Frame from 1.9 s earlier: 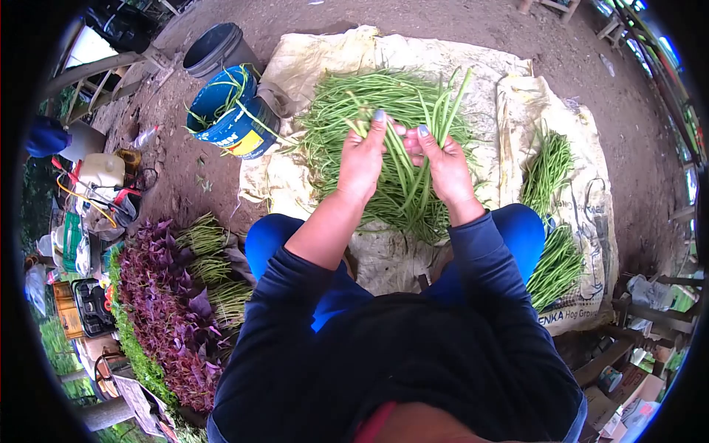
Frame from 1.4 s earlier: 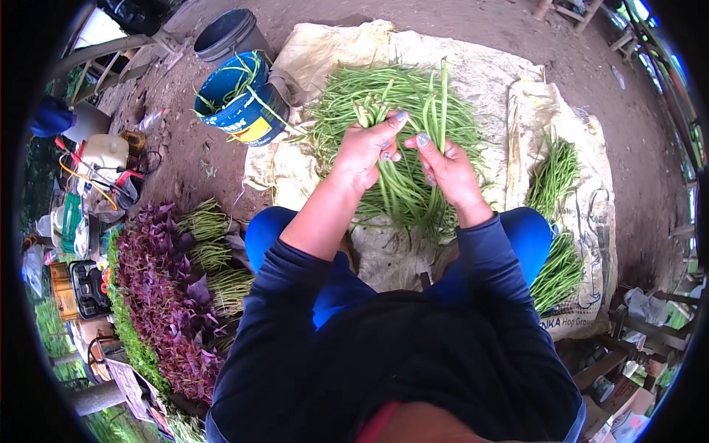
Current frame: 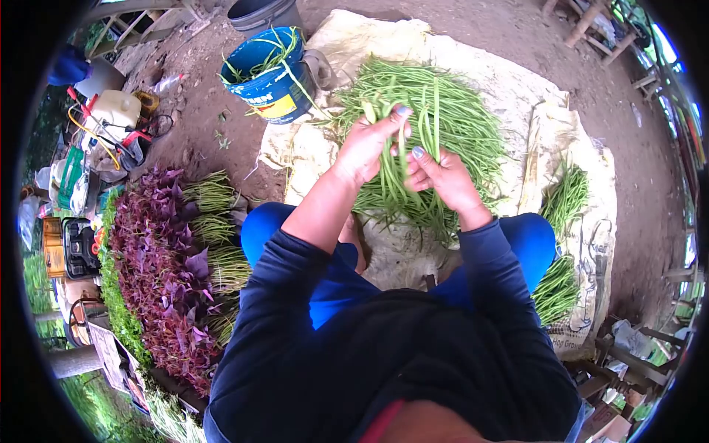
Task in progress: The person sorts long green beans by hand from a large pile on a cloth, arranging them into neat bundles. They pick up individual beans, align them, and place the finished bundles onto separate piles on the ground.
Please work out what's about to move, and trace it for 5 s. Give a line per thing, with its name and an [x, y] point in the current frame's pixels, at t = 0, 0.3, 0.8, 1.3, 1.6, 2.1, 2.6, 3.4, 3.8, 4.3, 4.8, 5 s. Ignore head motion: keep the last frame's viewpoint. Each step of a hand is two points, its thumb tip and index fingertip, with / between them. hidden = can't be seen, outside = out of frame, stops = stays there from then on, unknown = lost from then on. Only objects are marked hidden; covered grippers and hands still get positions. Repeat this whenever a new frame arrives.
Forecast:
bunch of long green beans: [397, 161] [403, 155] [396, 164] [404, 161] [405, 152] [409, 169] [421, 182] [444, 169] [576, 153] [573, 188] [565, 195] [565, 195]
small bunch of green beans: hidden hidden hidden hidden hidden hidden hidden [373, 190] [377, 188] [401, 172] [418, 167] [416, 172]
left hand: [407, 115]/[409, 114] [401, 104]/[410, 113] [392, 100]/[400, 99] [431, 132]/[437, 136] [370, 64]/[389, 70] [306, 82]/[320, 75] [351, 142]/[359, 141] [362, 176]/[366, 176] [361, 178]/[365, 180] [406, 151]/[403, 151] [433, 154]/[426, 152] [432, 158]/[427, 154]
right hand: [419, 149]/[410, 158] [433, 153]/[422, 159] [457, 157]/[441, 158] [417, 177]/[415, 142] [403, 179]/[396, 153] [440, 230]/[439, 223] [476, 235]/[479, 231] [495, 172]/[496, 169] [610, 169]/[612, 170] [578, 210]/[581, 212] [553, 207]/[563, 203] [532, 183]/[533, 172]

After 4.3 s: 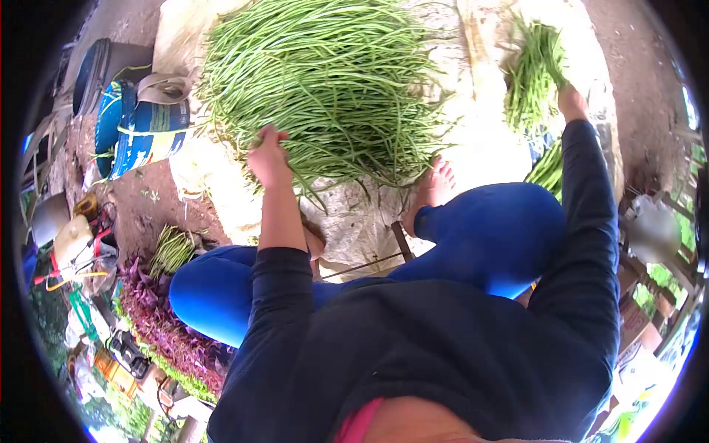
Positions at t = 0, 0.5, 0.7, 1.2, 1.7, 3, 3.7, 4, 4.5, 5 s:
small bunch of green beans: [282, 155] [313, 119] [304, 138] [233, 195] [119, 339] [265, 269] [248, 250] stops
thick bunch of long green beans: hidden hidden hidden hidden hidden hidden hidden [281, 181] [274, 168] [265, 156]
left hand: [273, 128]/[272, 127] [318, 98]/[310, 98] [307, 117]/[300, 113] [180, 189]/[193, 162] [94, 350]/[92, 338] [269, 277]/[266, 274] [162, 354]/[154, 351] [297, 205]/[296, 203] [299, 169]/[296, 163] [289, 152]/[287, 144]
right hand: [561, 85]/[566, 86] [523, 93]/[536, 82] [469, 92]/[468, 66] [223, 187]/[211, 178] [278, 190]/[277, 170] [283, 154]/[287, 151] [302, 192]/[286, 149] [314, 189]/[289, 156] [302, 165]/[282, 145] [295, 155]/[285, 132]

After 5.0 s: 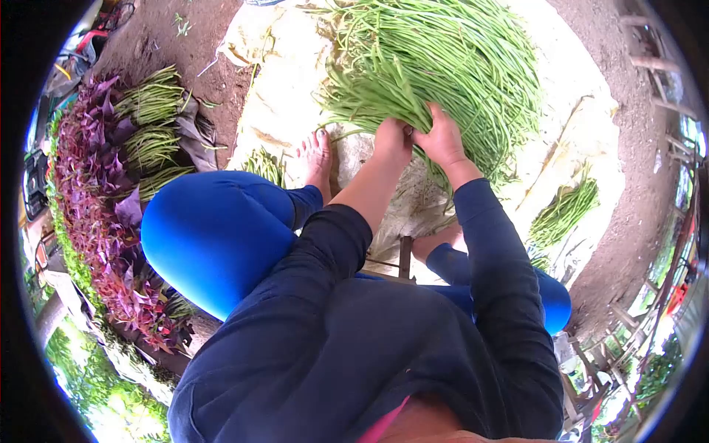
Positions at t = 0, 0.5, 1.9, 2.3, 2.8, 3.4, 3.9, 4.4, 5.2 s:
thick bunch of long green beans: [393, 102] [541, 137] [530, 218] [516, 193] [496, 213] [397, 157] [410, 168] [386, 128] [540, 118]
single long green bean: hidden hidden hidden hidden [548, 144] [682, 182] hidden hidden hidden
left hand: [407, 118]/[410, 109] [422, 141]/[422, 113] [589, 189]/[583, 156] [555, 149]/[549, 129] [530, 172]/[532, 155] [434, 136]/[433, 106] [444, 183]/[450, 123] [463, 121]/[470, 56] [577, 130]/[557, 84]
right hand: [415, 127]/[427, 102] [522, 154]/[525, 137] [469, 224]/[474, 193] [548, 178]/[564, 145] [552, 183]/[548, 156] unknown

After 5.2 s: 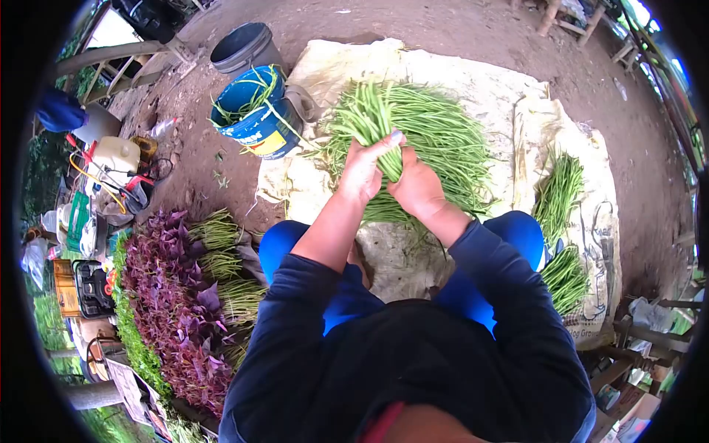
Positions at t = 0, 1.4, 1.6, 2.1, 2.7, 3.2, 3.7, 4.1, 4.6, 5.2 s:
thick bunch of long green beans: [382, 144] [391, 162] [387, 159] [368, 161] [341, 166] [349, 163] [360, 169] [381, 164] [388, 149] [401, 170]
single long green bean: hidden [419, 117] [404, 137] [403, 144] hidden hidden hidden hidden hidden hidden
single long green bean: hidden [330, 117] [320, 111] [308, 125] [288, 138] [293, 75] [528, 18] hidden hidden hidden
left hand: [395, 135]/[392, 125] [400, 146]/[396, 127] [404, 155]/[400, 133] [374, 141]/[370, 129] [350, 156]/[337, 149] [363, 157]/[351, 142] [373, 156]/[369, 147] [396, 156]/[392, 135] [392, 163]/[393, 147] [416, 182]/[409, 153]
right hand: [395, 180]/[405, 152] [405, 137]/[404, 135] [406, 137]/[405, 138] [408, 155]/[403, 152] [267, 66]/[272, 56] [288, 22]/[278, 24] outside [392, 135]/[390, 135] [371, 151]/[372, 148] [429, 167]/[428, 164]

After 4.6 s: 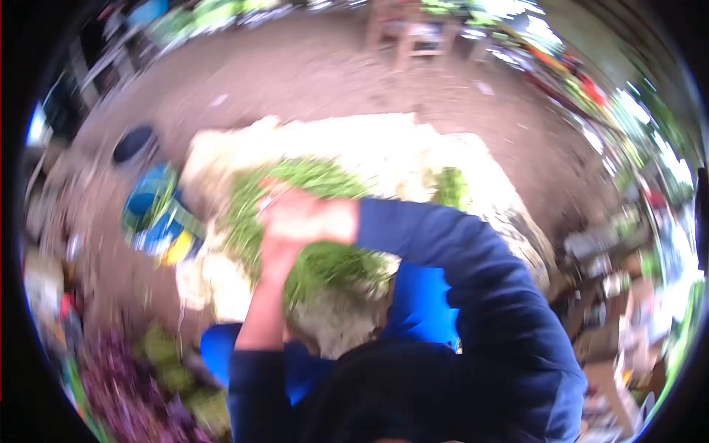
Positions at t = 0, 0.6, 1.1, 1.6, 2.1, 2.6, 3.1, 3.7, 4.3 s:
thick bunch of long green beans: [290, 221] [307, 236] [308, 246] [306, 255] [259, 237] hidden hidden [228, 171] [276, 234]
thin bunch of long green beans: hidden hidden hidden hidden hidden hidden hidden [345, 201] [369, 176]
left hand: [297, 232]/[294, 218] [323, 242]/[309, 220] [324, 247]/[314, 232] [311, 264]/[298, 246] [265, 211]/[263, 200] unknown
right hand: [278, 226]/[278, 224] [329, 225]/[327, 222] [315, 218]/[315, 218] [191, 156]/[201, 139] [296, 180]/[281, 185] unknown

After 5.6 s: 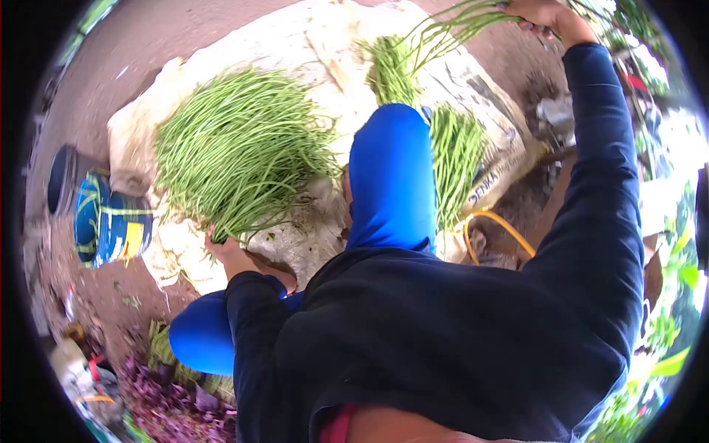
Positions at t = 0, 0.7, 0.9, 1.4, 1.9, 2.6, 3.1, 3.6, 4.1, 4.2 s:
thick bunch of long green beans: [230, 216] [231, 216] [226, 212] [194, 194] [179, 203] [181, 217] [179, 215] [181, 197] [172, 215] [171, 216]
thin bunch of long green beans: [460, 22] [452, 177] [451, 167] stops
single long green bean: hidden hidden hidden hidden hidden [462, 177] [483, 125] [258, 111] [210, 187] [213, 186]
left hand: [207, 233]/[208, 232] [198, 227]/[199, 225] [186, 217]/[190, 219] [135, 175]/[139, 189] [122, 176]/[124, 188] [122, 190]/[126, 202] [128, 186]/[131, 195] [145, 169]/[154, 161] [149, 184]/[154, 183] [153, 186]/[161, 183]
right hand: [501, 17]/[509, 22] [441, 204]/[436, 213] [443, 220]/[450, 225] [456, 169]/[454, 168] [456, 170]/[456, 172] [464, 169]/[462, 169] [480, 127]/[479, 128] [260, 118]/[260, 111] [205, 174]/[198, 176] [207, 170]/[198, 173]

